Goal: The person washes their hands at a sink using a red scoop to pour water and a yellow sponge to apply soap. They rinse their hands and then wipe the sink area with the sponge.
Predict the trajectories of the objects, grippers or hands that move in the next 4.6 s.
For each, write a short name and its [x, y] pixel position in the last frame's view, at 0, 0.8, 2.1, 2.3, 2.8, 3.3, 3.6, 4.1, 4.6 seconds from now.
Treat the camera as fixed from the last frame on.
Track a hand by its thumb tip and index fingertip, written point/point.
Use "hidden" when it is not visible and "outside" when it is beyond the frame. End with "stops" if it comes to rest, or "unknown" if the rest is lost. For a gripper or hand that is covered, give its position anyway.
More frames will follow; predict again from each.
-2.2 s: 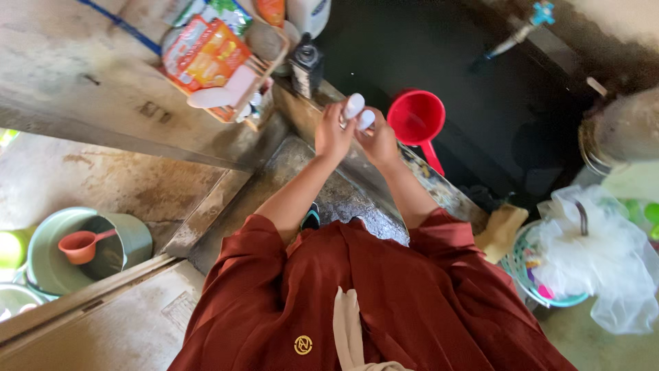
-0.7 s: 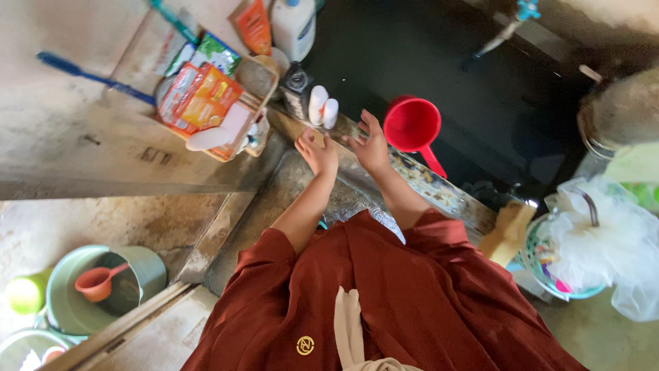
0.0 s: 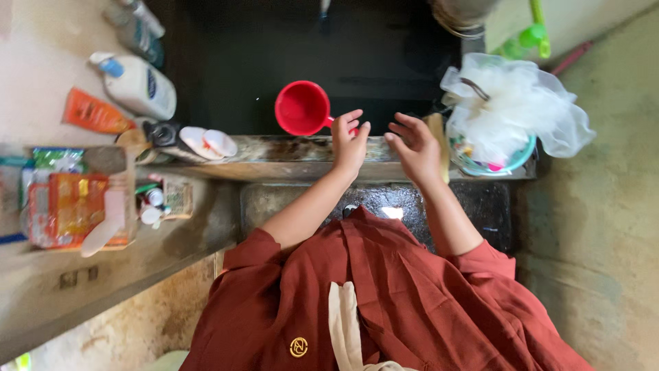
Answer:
white mesh bath pouf: [512, 106] [568, 97] [315, 148] [268, 204] [211, 338] [184, 336] [191, 321] [180, 300] [164, 281]
left hand: [368, 124]/[359, 112] [512, 138]/[509, 120] [312, 185]/[284, 174] [272, 240]/[248, 234] [202, 355]/[180, 366] outside [158, 345]/[163, 346] [166, 331]/[154, 340] [251, 217]/[252, 216]
right hand: [387, 137]/[398, 116] [574, 110]/[578, 99] [375, 184]/[369, 179] [276, 236]/[271, 237] outside outside [63, 365]/outside [104, 350]/[83, 347] [280, 187]/[270, 175]

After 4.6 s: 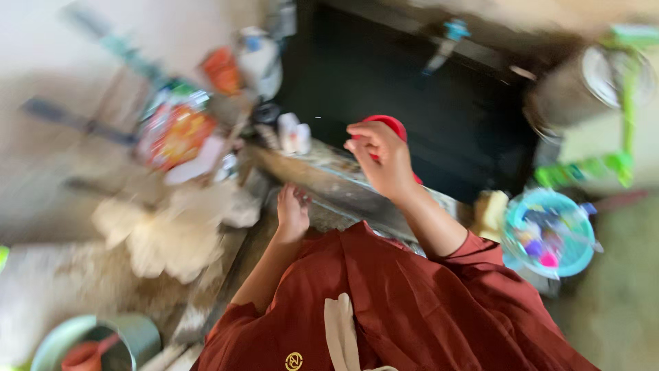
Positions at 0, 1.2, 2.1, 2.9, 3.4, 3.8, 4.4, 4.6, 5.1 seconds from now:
clear bottle with pink cap: [550, 250] [550, 250] [550, 250] [550, 250] [550, 250] [583, 260] [587, 230] [601, 231] [597, 266]
left hand: [291, 184]/[291, 185] [534, 226]/[546, 219] [535, 234]/[538, 216] [540, 222]/[546, 208] [572, 250]/[591, 239] [569, 255]/[591, 239] [619, 242]/[608, 235] [612, 228]/[604, 219] [572, 252]/[584, 253]
right hand: [353, 144]/[350, 130] [595, 265]/[608, 245] outside [630, 244]/[644, 257] [590, 266]/[625, 250] [631, 265]/[655, 251] outside outside [649, 265]/outside

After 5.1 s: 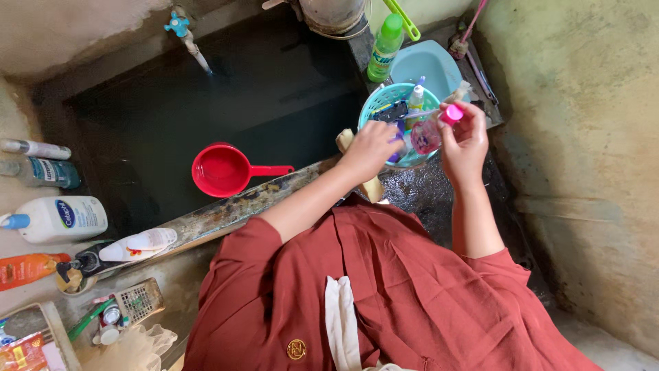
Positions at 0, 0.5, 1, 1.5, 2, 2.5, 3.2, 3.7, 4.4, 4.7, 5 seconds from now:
clear bottle with pink cap: [431, 132] [429, 127] [422, 139] [419, 115] [415, 103] [413, 110] [399, 96] stops
purple bottle: [396, 144] [394, 127] [385, 113] [383, 111] [387, 93] [386, 114] [379, 102] [382, 103] [375, 113] stops
left hand: [390, 154]/[399, 147] [391, 130]/[402, 119] [391, 93]/[386, 75] [400, 90]/[376, 80] [408, 92]/[383, 75] [403, 116]/[381, 101] [392, 107]/[379, 93] [391, 113]/[381, 97] [378, 137]/[365, 96] [373, 141]/[365, 112] [360, 114]/[358, 109]
right hand: [440, 120]/[454, 103] [435, 123]/[448, 103] [430, 128]/[442, 109] [429, 102]/[436, 77] [418, 96]/[421, 75] [414, 112]/[413, 96] [406, 134]/[407, 122] [414, 112]/[412, 100] [406, 120]/[408, 109] [396, 137]/[396, 112] [409, 129]/[410, 112]

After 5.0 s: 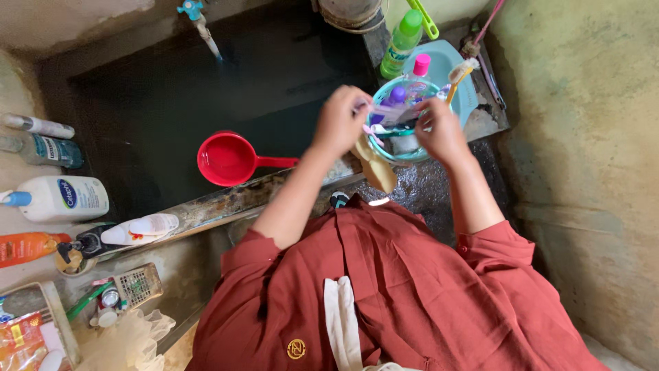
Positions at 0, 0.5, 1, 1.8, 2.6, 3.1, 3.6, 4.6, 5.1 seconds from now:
lilac comb with ring handle: [389, 111] [327, 134] [331, 156] [348, 161] hidden hidden hidden hidden hidden
grey comb: [404, 144] [395, 144] [396, 144] [409, 120] [407, 142] hidden hidden hidden hidden
teal toothbrush: [396, 133] hidden hidden hidden hidden hidden hidden [390, 125] [406, 112]
left hand: [368, 108]/[367, 103] [310, 107]/[312, 101] [341, 121]/[341, 119] [365, 125]/[369, 118] [411, 120]/[415, 110] [374, 124]/[379, 96] [374, 123]/[374, 107] [388, 108]/[387, 91] [384, 109]/[382, 88]
right hand: [417, 126]/[419, 110] [397, 148]/[387, 135] [400, 157]/[391, 133] [428, 107]/[433, 97] [409, 136]/[412, 109] [394, 150]/[391, 142] [406, 133]/[415, 129] [397, 119]/[400, 112] [398, 120]/[398, 109]

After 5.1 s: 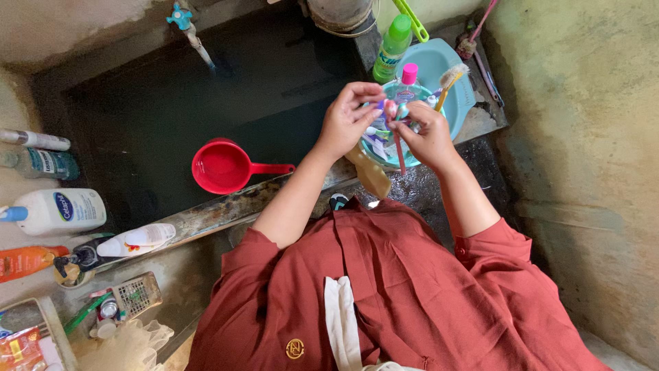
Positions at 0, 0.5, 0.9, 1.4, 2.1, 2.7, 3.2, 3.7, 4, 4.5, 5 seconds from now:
yellow sponge: [371, 174] [371, 174] [371, 174] [371, 174] [344, 181] [226, 248] [167, 311] [171, 304] [178, 299] [188, 235] [201, 221]
pink toothbrush: [397, 139] [403, 126] [402, 139] [354, 134] stops
teal toothbrush: [401, 114] [419, 113] [415, 124] [371, 133] stops
left hand: [379, 113]/[375, 92] [371, 130]/[370, 129] [380, 128]/[382, 123] [365, 124]/[362, 100] [329, 165]/[324, 152] [257, 234]/[230, 209] [181, 304]/[174, 295] [186, 304]/[174, 300] [205, 281]/[195, 265] [235, 230]/[228, 233] [234, 211]/[225, 209]
right hand: [393, 123]/[393, 112] [411, 119]/[413, 110] [407, 130]/[411, 125] [387, 165]/[396, 152] [374, 177]/[379, 171] [273, 219]/[267, 220] outside outside [186, 290]/[154, 274] [232, 225]/[199, 231] [244, 221]/[211, 220]

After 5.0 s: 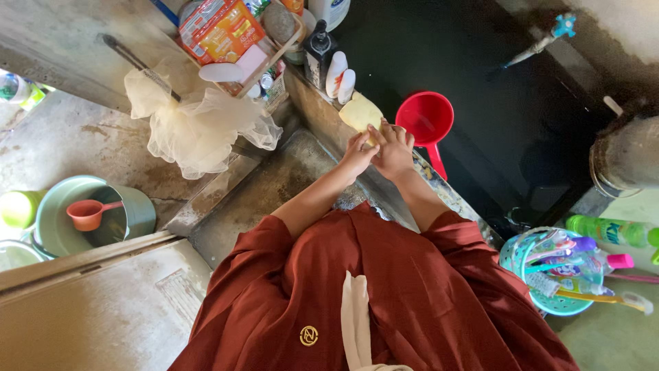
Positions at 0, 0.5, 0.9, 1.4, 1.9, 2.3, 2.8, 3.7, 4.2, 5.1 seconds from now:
yellow sponge: [362, 115] [352, 125] stops
bunch of orange sachets: [220, 30] [220, 30] [203, 45] [186, 92] [226, 145] [227, 150] [215, 155] [214, 156] [228, 159] [211, 39]
round clear plastic lid: hidden hidden hidden hidden [176, 46] [176, 46] [182, 38] [269, 84] [256, 44] [177, 39]
left hand: [378, 144]/[369, 131] [284, 122]/[281, 99] [187, 62]/[168, 41] [208, 96]/[190, 81] [222, 150]/[217, 145] [233, 158]/[228, 154] [214, 168]/[207, 161] [215, 164]/[191, 154] [226, 169]/[210, 167] [208, 59]/[179, 48]
right hand: [374, 157]/[370, 126] [316, 68]/[311, 50] [224, 48]/[198, 26] [171, 63]/[159, 54] [231, 36]/[230, 24] [262, 117]/[246, 112] [195, 16]/[191, 5] [278, 58]/[280, 57] [275, 32]/[277, 23] [223, 23]/[209, 13]

